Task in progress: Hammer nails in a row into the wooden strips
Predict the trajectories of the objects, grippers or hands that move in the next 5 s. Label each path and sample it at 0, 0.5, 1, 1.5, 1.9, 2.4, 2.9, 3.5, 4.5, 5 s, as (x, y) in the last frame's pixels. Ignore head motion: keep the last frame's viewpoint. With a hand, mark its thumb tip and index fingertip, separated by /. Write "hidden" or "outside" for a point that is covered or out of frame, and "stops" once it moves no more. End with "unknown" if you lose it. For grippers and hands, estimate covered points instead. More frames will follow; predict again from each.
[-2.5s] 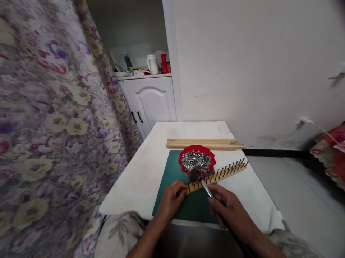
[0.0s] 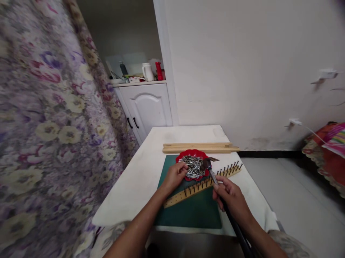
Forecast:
claw hammer with black grip: (216, 182) (209, 188) (204, 194) (201, 198) (200, 200) (195, 207) (193, 208) (213, 186) (219, 181) (220, 181)
metal nail: (187, 168) (177, 191) (180, 193) (180, 192) (180, 194) (180, 194) (179, 196) hidden hidden hidden
left hand: (186, 172)/(188, 172) (177, 192)/(177, 193) (179, 194)/(180, 195) (178, 194)/(180, 196) (179, 194)/(181, 196) (180, 195)/(181, 198) (179, 195)/(182, 198) (174, 193)/(178, 193) (188, 165)/(189, 166) (186, 165)/(186, 167)
right hand: (214, 184)/(212, 180) (207, 191)/(204, 185) (203, 198)/(200, 190) (200, 202)/(197, 194) (198, 204)/(195, 195) (192, 213)/(188, 202) (191, 214)/(187, 203) (211, 188)/(209, 182) (218, 183)/(215, 178) (218, 183)/(216, 179)

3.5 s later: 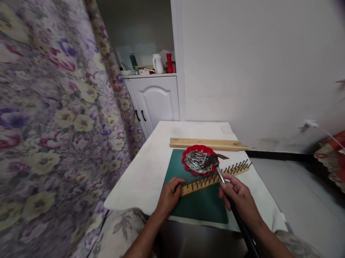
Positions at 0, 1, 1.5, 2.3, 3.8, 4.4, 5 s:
claw hammer with black grip: (223, 181) (230, 176) (230, 176) (227, 179) (224, 183) (208, 201) (205, 204)
left hand: (182, 184)/(186, 184) (196, 159)/(197, 160) (193, 158)/(194, 161) (170, 179)/(175, 180) (189, 188)/(188, 193) (188, 189)/(187, 194) (187, 189)/(186, 195)
right hand: (222, 183)/(219, 177) (229, 177)/(225, 173) (229, 178)/(226, 174) (226, 181)/(223, 176) (223, 186)/(219, 179) (208, 206)/(202, 197) (205, 213)/(198, 203)

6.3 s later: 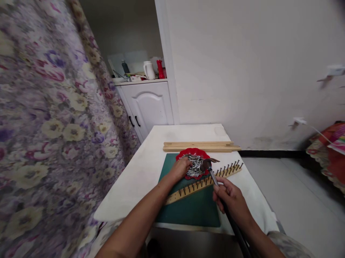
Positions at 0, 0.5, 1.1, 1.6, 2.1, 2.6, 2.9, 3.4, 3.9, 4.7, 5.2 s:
claw hammer with black grip: (216, 183) (216, 184) (210, 189) (208, 192) (189, 210) (187, 210) (187, 212) (197, 203) (218, 182) (220, 178) (219, 178)
metal nail: hidden (192, 164) (172, 192) (175, 194) (175, 196) (175, 197) (175, 198) (176, 197) hidden hidden hidden
left hand: (189, 167)/(192, 168) (191, 167)/(192, 167) (171, 190)/(170, 191) (173, 193)/(174, 195) (174, 197)/(176, 199) (175, 198)/(175, 200) (174, 199)/(175, 201) (174, 199)/(176, 198) (175, 178)/(178, 177) (189, 156)/(188, 156) (189, 157)/(189, 157)
right hand: (214, 185)/(212, 180) (214, 186)/(210, 181) (208, 193)/(206, 185) (206, 195)/(203, 187) (187, 214)/(184, 205) (185, 216)/(182, 206) (186, 217)/(182, 207) (195, 207)/(192, 198) (216, 184)/(214, 179) (219, 180)/(216, 174) (218, 180)/(214, 176)

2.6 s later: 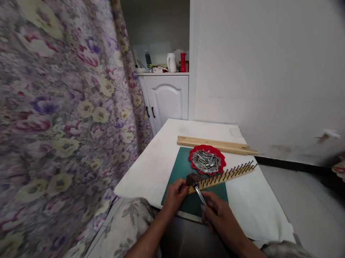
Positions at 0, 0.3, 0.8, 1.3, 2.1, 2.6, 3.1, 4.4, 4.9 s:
claw hammer with black grip: (203, 200) (203, 201) (212, 195) (236, 180) (240, 176) (238, 176) (237, 177) (230, 185) (215, 200)
metal nail: hidden hidden hidden hidden hidden hidden (202, 150) (189, 187) (190, 188)
left hand: (188, 187)/(188, 189) (187, 188)/(188, 190) (187, 188)/(189, 187) (190, 169)/(193, 168) (202, 151)/(201, 151) (202, 151)/(203, 152) (200, 152)/(203, 153) (188, 189)/(188, 190) (190, 190)/(190, 193)
right hand: (202, 204)/(197, 195) (201, 206)/(197, 196) (212, 198)/(208, 190) (235, 181)/(231, 176) (239, 177)/(234, 171) (237, 177)/(233, 173) (236, 178)/(231, 173) (228, 187)/(225, 179) (215, 204)/(209, 194)

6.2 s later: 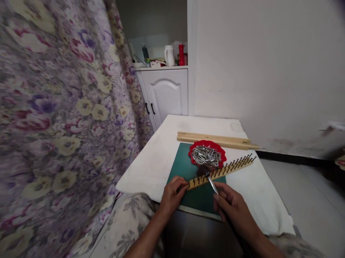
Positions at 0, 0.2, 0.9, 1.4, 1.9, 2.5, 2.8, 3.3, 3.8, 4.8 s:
claw hammer with black grip: (216, 190) (224, 182) (238, 171) (236, 171) (233, 176) (228, 180) (226, 181) (226, 180) (217, 188) (202, 196)
metal nail: hidden hidden hidden hidden (185, 159) (175, 177) (183, 182) (186, 182) stops
left hand: (188, 186)/(189, 187) (183, 184)/(184, 184) (208, 145)/(207, 148) (200, 145)/(202, 146) (182, 161)/(182, 160) (174, 175)/(174, 177) (182, 180)/(182, 181) (185, 181)/(185, 183) (186, 184)/(187, 184) (187, 183)/(186, 188)
right hand: (215, 193)/(210, 185) (223, 184)/(219, 177) (237, 173)/(232, 169) (237, 173)/(231, 167) (233, 177)/(228, 172) (225, 181)/(223, 176) (224, 182)/(221, 177) (224, 182)/(222, 177) (216, 192)/(213, 184) (200, 202)/(195, 191)

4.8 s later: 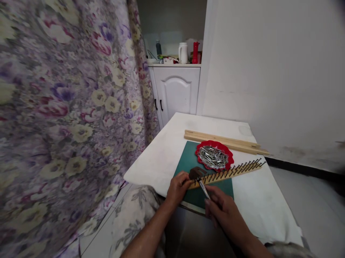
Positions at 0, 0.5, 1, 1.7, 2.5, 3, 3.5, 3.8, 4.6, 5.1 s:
claw hammer with black grip: (207, 195) (217, 193) (250, 174) (253, 170) (248, 175) (243, 179) (241, 179) stops
metal nail: hidden hidden hidden hidden hidden hidden (183, 174) (184, 174) (188, 174) (182, 182)
left hand: (192, 181)/(190, 186) (191, 182)/(193, 181) (188, 165)/(189, 166) (212, 143)/(212, 145) (190, 151)/(192, 153) (181, 173)/(185, 175) (182, 175)/(181, 176) (183, 178)/(182, 184) (185, 176)/(189, 175) (182, 181)/(181, 183)
right hand: (205, 200)/(200, 190) (216, 196)/(212, 186) (248, 175)/(244, 170) (253, 171)/(247, 168) (247, 176)/(242, 171) (241, 179)/(237, 174) (239, 180)/(235, 174) (237, 180)/(233, 174) stops

